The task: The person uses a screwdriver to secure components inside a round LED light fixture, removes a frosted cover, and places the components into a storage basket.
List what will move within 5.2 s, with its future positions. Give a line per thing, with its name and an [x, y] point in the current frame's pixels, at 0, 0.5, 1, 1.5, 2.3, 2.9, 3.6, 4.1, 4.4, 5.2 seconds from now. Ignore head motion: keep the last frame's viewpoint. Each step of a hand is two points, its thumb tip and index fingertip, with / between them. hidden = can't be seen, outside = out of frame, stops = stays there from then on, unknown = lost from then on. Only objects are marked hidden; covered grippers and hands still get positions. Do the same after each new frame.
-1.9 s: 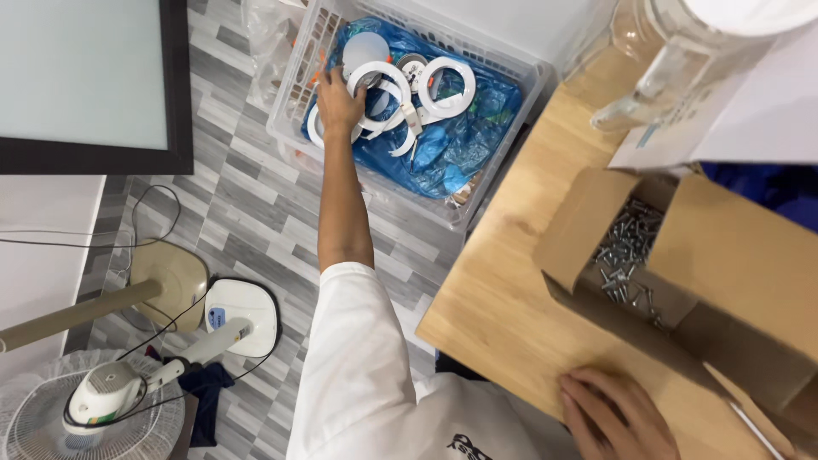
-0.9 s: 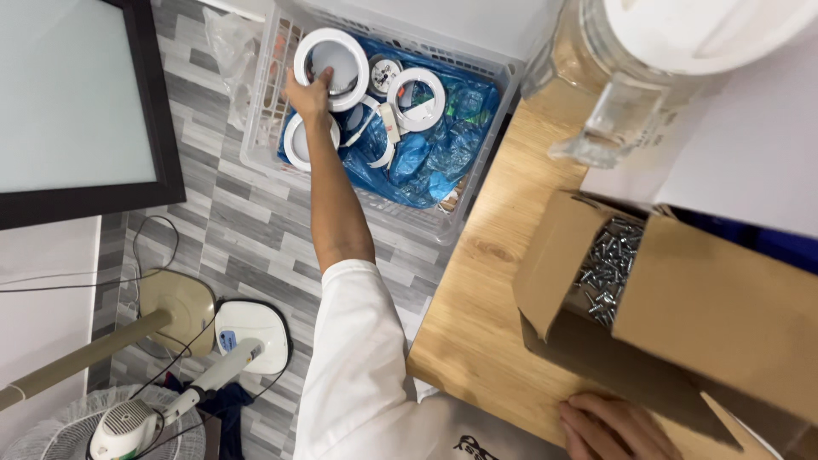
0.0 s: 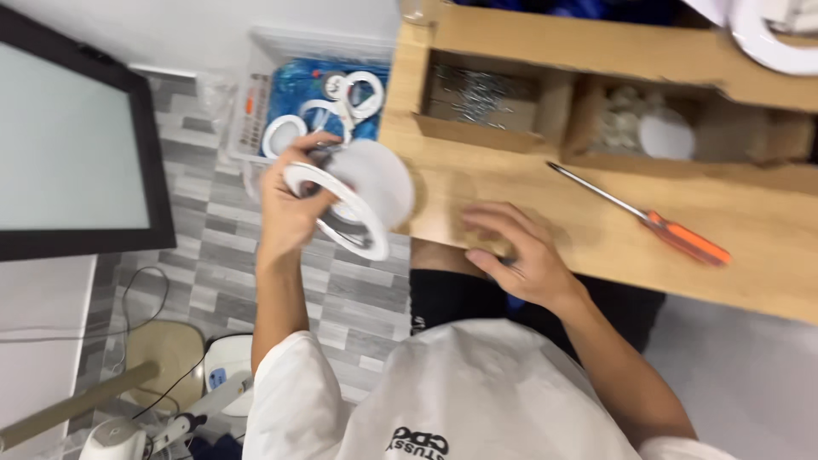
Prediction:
white plastic trim ring: [337, 211] [486, 235] [490, 217] [580, 233] [595, 262] [598, 258] [643, 251] stops
frosted round diffuser cover: [372, 183] [507, 202] [493, 204] [507, 202] [510, 196] [523, 222] [601, 283] [596, 283] [589, 275] [712, 166]
round gray LED light housing: [343, 204] [472, 227] [471, 205] [487, 214] [502, 208] stops
left hand: [355, 191]/[322, 183] [481, 210]/[448, 211] [479, 206]/[449, 186] [458, 219]/[448, 200] [526, 240]/[517, 193] [520, 268]/[506, 225] [561, 275]/[604, 275] [604, 297]/[586, 300] [577, 276]/[572, 262] [496, 228]/[491, 229]
right hand: [473, 255]/[469, 223] [512, 244]/[526, 225] [526, 219]/[527, 206] [608, 249]/[620, 240] [630, 278]/[622, 284] [628, 287]/[623, 279] [632, 302]/[651, 273] [627, 293]/[636, 295] [629, 290]/[637, 279] [747, 192]/[732, 198]

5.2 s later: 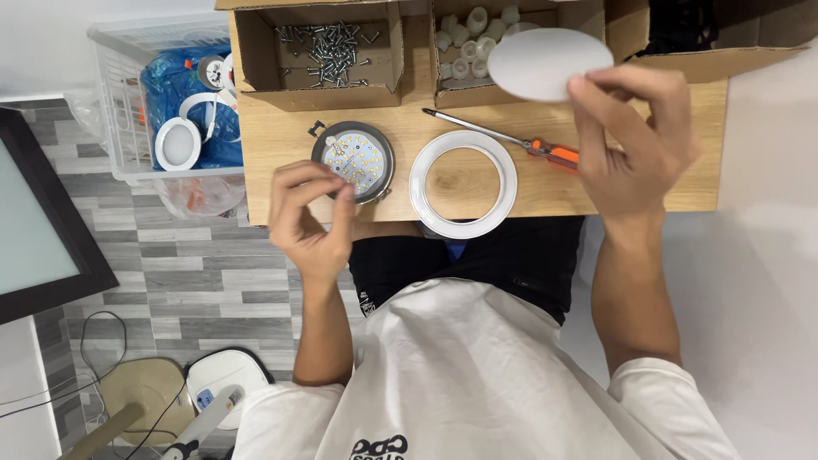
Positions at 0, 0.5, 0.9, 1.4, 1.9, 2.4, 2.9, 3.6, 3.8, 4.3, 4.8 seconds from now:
frosted round diffuser cover: [550, 65] [520, 60] [529, 58] [523, 67] stops
round gray LED light housing: [353, 162] [352, 161] [357, 162] [372, 172] [417, 178] [439, 186] stops
orange-handled screwdriver: [533, 146] [533, 146] [533, 146] [535, 151] [596, 144] [577, 169] [530, 155] [536, 145] [537, 140] [559, 120] [574, 110]
left hand: [352, 189]/[344, 192] [384, 200]/[337, 166] [397, 201]/[336, 156] [403, 208]/[346, 160] [444, 223]/[393, 165] [460, 232]/[414, 169] stops
right hand: [589, 85]/[572, 96] [567, 68]/[547, 67] [561, 76]/[548, 76] [569, 180]/[590, 154] [680, 179]/[694, 158] [713, 181]/[667, 140] [630, 145]/[632, 111] [639, 130]/[627, 103] [638, 118]/[626, 94] [668, 82]/[639, 64] [680, 69]/[647, 56]

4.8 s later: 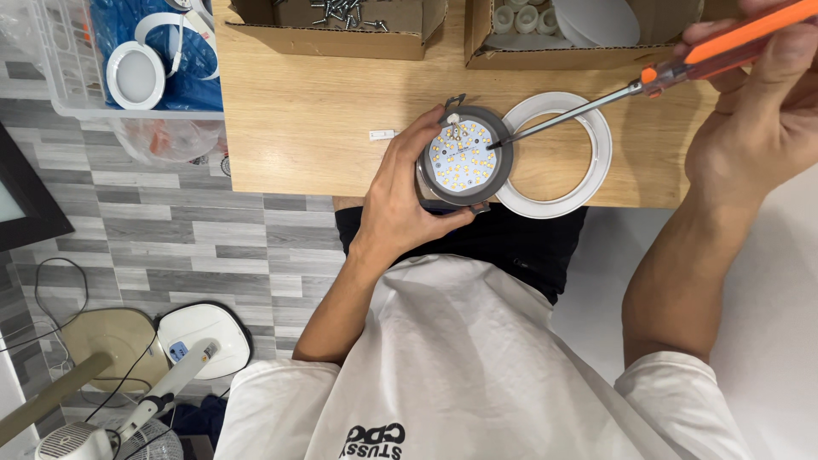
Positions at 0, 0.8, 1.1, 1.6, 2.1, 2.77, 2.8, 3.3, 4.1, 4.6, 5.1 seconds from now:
orange-handled screwdriver: [648, 79] [654, 71] [652, 78] [592, 132] [592, 126] [612, 138] [614, 143] [588, 154] [563, 182] [544, 181] [548, 177]
right hand: [806, 40]/[750, 17] [806, 29]/[744, 17] [804, 41]/[747, 19] [670, 141]/[735, 83] [652, 139]/[789, 26] [652, 146]/[667, 104] [658, 149]/[674, 111] [638, 162]/[735, 62] [611, 211]/[608, 137] [594, 208]/[558, 149] [559, 202]/[648, 142]

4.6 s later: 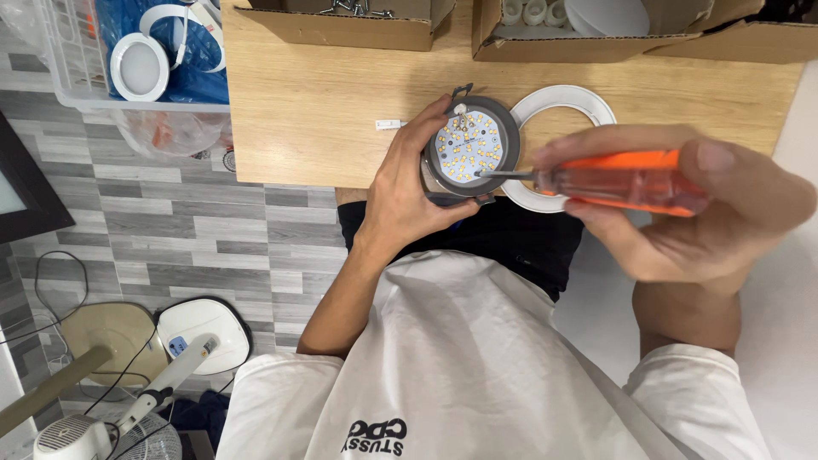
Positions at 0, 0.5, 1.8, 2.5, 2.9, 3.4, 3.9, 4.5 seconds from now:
orange-handled screwdriver: [547, 178] [552, 173] [518, 149] [497, 157] [498, 150] [556, 91] [552, 93] [529, 103]
right hand: [597, 205]/[561, 146] [562, 198]/[652, 138] [587, 174]/[706, 86] [501, 192]/[596, 109] [505, 181]/[564, 123] [578, 84]/outside [579, 86]/outside [570, 125]/[700, 32]

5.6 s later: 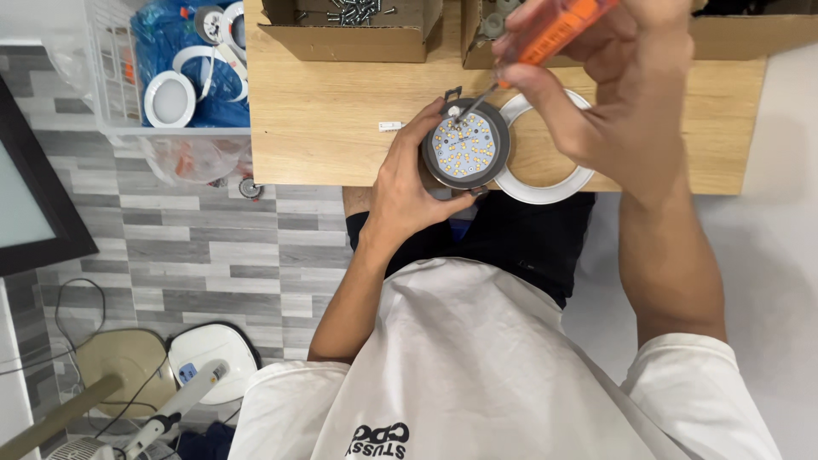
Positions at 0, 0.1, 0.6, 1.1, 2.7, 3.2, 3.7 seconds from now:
round gray LED light housing: [465, 144] [467, 148] [458, 194] [469, 304] [540, 226] hidden hidden
orange-handled screwdriver: [504, 77] [507, 74] [640, 139] [551, 294] [596, 233] [545, 208] [557, 205]
left hand: [485, 195]/[443, 127] [482, 197]/[443, 128] [470, 238]/[428, 168] [401, 317]/[473, 240] [496, 255]/[492, 230] outside outside
right hand: [504, 78]/outside [495, 88]/[583, 16] [720, 106]/[793, 36] [484, 309]/[521, 260] [540, 225]/[588, 184] [523, 216]/[544, 187] [547, 204]/[555, 189]

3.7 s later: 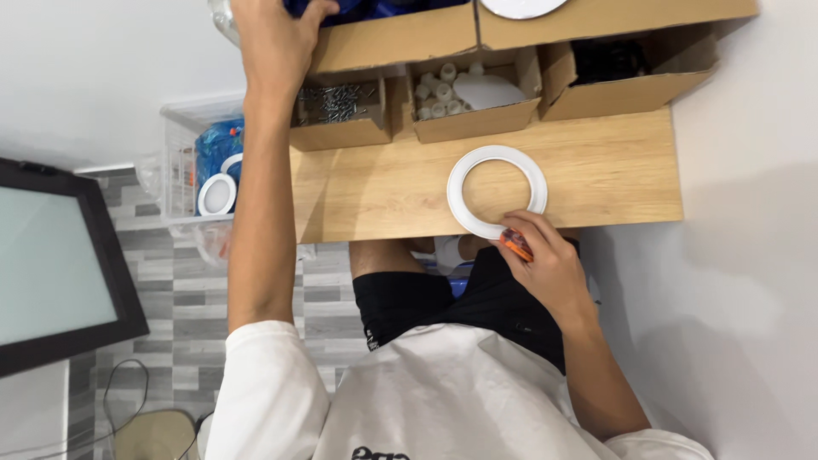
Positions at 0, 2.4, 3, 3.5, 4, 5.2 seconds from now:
white plastic trim ring: [496, 192] outside hidden hidden hidden hidden
orange-handled screwdriver: [515, 244] [546, 173] [509, 174] stops
assembled white round downlight: [217, 195] [217, 195] [217, 195] [217, 195] [210, 194] [94, 273]
left hand: [337, 6]/outside outside [113, 171]/[124, 165] [232, 185]/[193, 167] [237, 209]/[206, 169] [85, 299]/[64, 269]
right hand: [504, 243]/[507, 229] [477, 186]/[476, 171] [487, 188]/[495, 167] [499, 182]/[513, 157] [563, 195]/[579, 190] [501, 187]/[507, 173]

